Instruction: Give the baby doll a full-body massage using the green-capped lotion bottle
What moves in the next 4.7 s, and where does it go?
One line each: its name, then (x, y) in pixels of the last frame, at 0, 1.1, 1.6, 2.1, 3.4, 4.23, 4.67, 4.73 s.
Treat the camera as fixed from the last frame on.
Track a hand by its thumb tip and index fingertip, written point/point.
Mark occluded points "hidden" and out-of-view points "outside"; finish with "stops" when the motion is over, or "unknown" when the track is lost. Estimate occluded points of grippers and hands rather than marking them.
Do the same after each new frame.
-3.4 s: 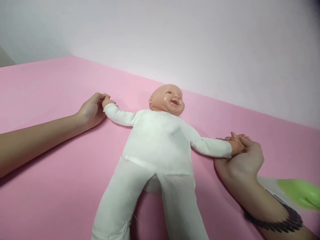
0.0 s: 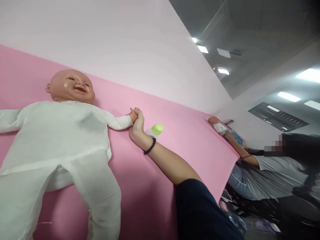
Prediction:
baby doll in white outfit: (61, 143) (73, 144) (71, 143) (76, 143) (73, 143) stops
right hand: (135, 111)/(133, 111) (128, 115)/(130, 111) (117, 106)/(126, 107) unknown

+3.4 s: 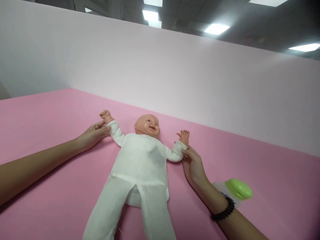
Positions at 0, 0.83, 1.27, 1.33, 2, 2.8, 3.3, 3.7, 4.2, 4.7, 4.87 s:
left hand: (111, 126)/(114, 123) (110, 158)/(114, 155) (113, 127)/(108, 123) (113, 127)/(109, 123) (116, 131)/(115, 123) (116, 152)/(117, 154) (112, 128)/(114, 127) unknown
right hand: (181, 150)/(178, 143) (167, 175)/(172, 177) (179, 143)/(188, 137) (179, 144)/(186, 139) (179, 141)/(173, 136) (165, 168)/(171, 175) (176, 148)/(173, 141) unknown

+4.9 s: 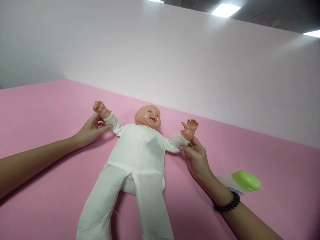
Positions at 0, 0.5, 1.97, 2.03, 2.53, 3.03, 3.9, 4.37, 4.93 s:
left hand: (113, 125)/(112, 119) (114, 149)/(116, 147) (113, 125)/(116, 121) (113, 126)/(116, 121) (108, 120)/(100, 113) unknown
right hand: (179, 145)/(181, 131) (165, 174)/(170, 165) (176, 137)/(175, 128) (176, 137)/(175, 130) (184, 134)/(185, 130) (189, 136)/(192, 138) (188, 138)/(190, 136) (188, 140)/(188, 135) (189, 140)/(188, 134)

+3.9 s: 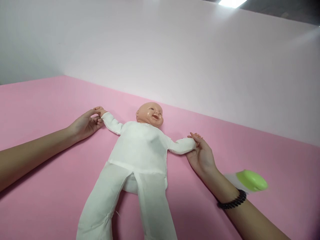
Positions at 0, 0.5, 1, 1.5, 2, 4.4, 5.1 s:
baby doll in white outfit: (139, 152) (139, 152) (139, 148) (138, 150) (142, 168) (151, 176) (150, 172)
left hand: (99, 110)/(103, 114) (99, 114)/(95, 113) (118, 230)/(116, 191) unknown
right hand: (191, 136)/(193, 135) (191, 138)/(191, 134) (192, 139)/(191, 133) (190, 141)/(189, 132) (185, 144)/(195, 127) unknown

